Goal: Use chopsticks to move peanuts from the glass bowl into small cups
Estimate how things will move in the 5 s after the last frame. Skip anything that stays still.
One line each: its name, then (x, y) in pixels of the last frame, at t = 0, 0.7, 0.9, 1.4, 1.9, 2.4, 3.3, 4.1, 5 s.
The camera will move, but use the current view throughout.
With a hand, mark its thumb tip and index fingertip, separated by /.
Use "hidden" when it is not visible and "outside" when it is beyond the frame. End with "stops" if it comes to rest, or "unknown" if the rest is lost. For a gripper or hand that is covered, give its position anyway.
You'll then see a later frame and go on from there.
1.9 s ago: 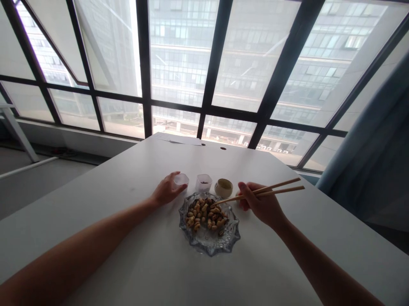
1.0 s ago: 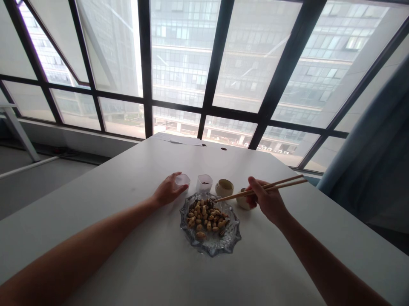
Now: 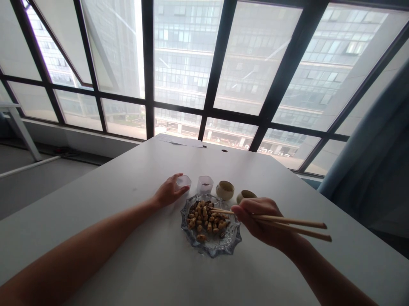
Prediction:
pair of wooden chopsticks: (265, 221) (262, 222) (260, 221) (260, 222) (249, 219) (260, 195) (252, 209) (269, 211) (272, 207)
left hand: (188, 187)/(183, 175) (186, 193)/(184, 175) (185, 195)/(184, 175) (185, 195)/(185, 175) (185, 195)/(185, 175) (183, 190)/(187, 175) (190, 195)/(189, 178) stops
right hand: (233, 210)/(249, 228) (230, 213)/(248, 227) (229, 213)/(246, 228) (229, 214)/(246, 228) (223, 214)/(237, 227) (244, 183)/(242, 198) (237, 196)/(237, 216) (249, 201)/(248, 217) (256, 192)/(254, 212)

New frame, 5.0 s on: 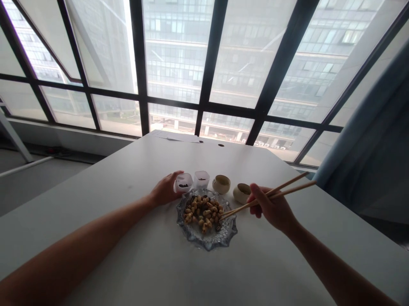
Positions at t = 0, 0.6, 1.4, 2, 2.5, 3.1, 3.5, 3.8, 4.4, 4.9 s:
pair of wooden chopsticks: (266, 198) (263, 211) (254, 207) (267, 221) (272, 237) (253, 253) (257, 260) (261, 258) (269, 255) (264, 217)
left hand: (185, 192)/(184, 173) (186, 192)/(184, 173) (185, 192)/(183, 173) (184, 192)/(183, 173) (182, 191)/(182, 173) (183, 192)/(183, 174) (182, 192)/(182, 174) (182, 191)/(182, 174) (183, 191)/(184, 172) (184, 185)/(176, 165)
right hand: (251, 184)/(249, 204) (237, 210)/(245, 228) (254, 193)/(245, 205) (270, 206)/(255, 216) (258, 227)/(247, 230) (242, 278)/(238, 255) (248, 284)/(240, 258) (250, 275)/(242, 253) (251, 254)/(239, 244) (246, 203)/(237, 204)

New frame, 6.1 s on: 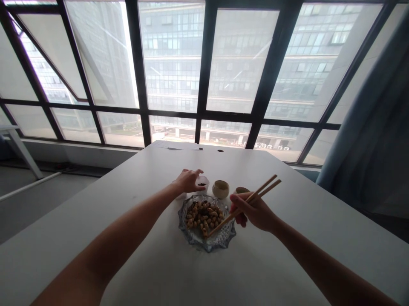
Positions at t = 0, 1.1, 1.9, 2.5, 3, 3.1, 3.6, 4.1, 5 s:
pair of wooden chopsticks: (243, 207) (253, 212) (254, 217) (253, 220) (253, 221) (254, 221) (253, 220) (254, 218) (254, 215)
left hand: (205, 190)/(203, 173) (186, 190)/(180, 179) stops
right hand: (230, 195)/(231, 213) (237, 201)/(235, 212) (234, 206)/(233, 220) (230, 212)/(235, 225) (229, 214)/(235, 226) (230, 213)/(234, 227) (229, 212)/(233, 225) (231, 210)/(235, 226) (231, 208)/(234, 223)

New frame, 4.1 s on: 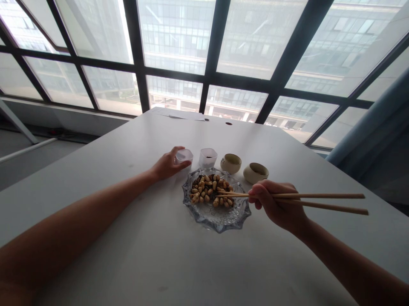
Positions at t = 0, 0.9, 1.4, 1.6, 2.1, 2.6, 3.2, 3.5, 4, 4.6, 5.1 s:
pair of wooden chopsticks: (288, 199) (288, 195) (291, 201) (292, 201) (289, 200) (278, 176) (287, 178) (285, 180) (281, 179) (281, 180) (272, 164)
left hand: (191, 163)/(184, 149) (191, 163)/(185, 149) (191, 162)/(185, 149) (191, 163)/(185, 149) (191, 163)/(185, 149) (191, 162)/(185, 149) (191, 164)/(186, 149) (191, 165)/(187, 150) (189, 171)/(187, 150) stops
right hand: (254, 187)/(255, 205) (254, 185)/(254, 202) (250, 194)/(254, 208) (252, 191)/(254, 206) (251, 195)/(253, 209) (273, 159)/(263, 173) (277, 161)/(263, 175) (274, 162)/(260, 177) (272, 162)/(259, 177) (271, 163)/(258, 177) (259, 147)/(245, 163)

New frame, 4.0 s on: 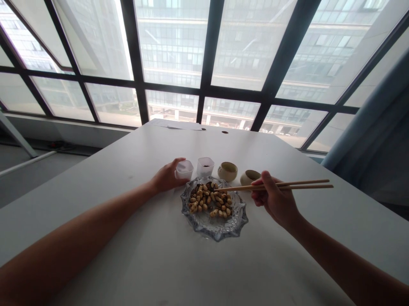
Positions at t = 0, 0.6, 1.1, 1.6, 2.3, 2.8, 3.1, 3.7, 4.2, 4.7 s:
pair of wooden chopsticks: (273, 187) (273, 187) (263, 173) (233, 170) (253, 177) (269, 180) (274, 188) (274, 203) (279, 186) (236, 175)
right hand: (263, 171)/(253, 185) (262, 172)/(253, 185) (249, 158)/(239, 172) (210, 163)/(211, 174) (230, 167)/(229, 186) (250, 170)/(247, 186) (247, 181)/(246, 195) (238, 197)/(257, 212) (244, 176)/(242, 192) (217, 165)/(221, 181)

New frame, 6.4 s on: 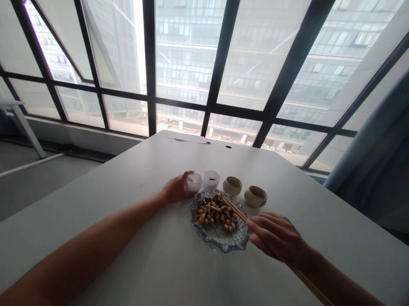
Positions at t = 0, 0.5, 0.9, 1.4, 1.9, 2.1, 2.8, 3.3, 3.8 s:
pair of wooden chopsticks: (272, 245) (284, 229) (287, 211) (284, 200) (271, 185) (262, 179) (270, 194) (276, 202) (275, 204)
left hand: (196, 193)/(193, 173) (193, 188)/(192, 172) (196, 183)/(189, 164) (212, 184)/(219, 166) (213, 185)/(220, 166) (214, 186)/(219, 167) (200, 178)/(194, 167) (195, 184)/(188, 169) (194, 185)/(188, 170)
right hand: (250, 237)/(245, 232) (262, 209)/(254, 218) (269, 195)/(258, 205) (281, 184)/(266, 195) (265, 171)/(252, 181) (257, 166)/(245, 177) (253, 183)/(249, 196) (252, 199)/(256, 211) (250, 201)/(255, 213)

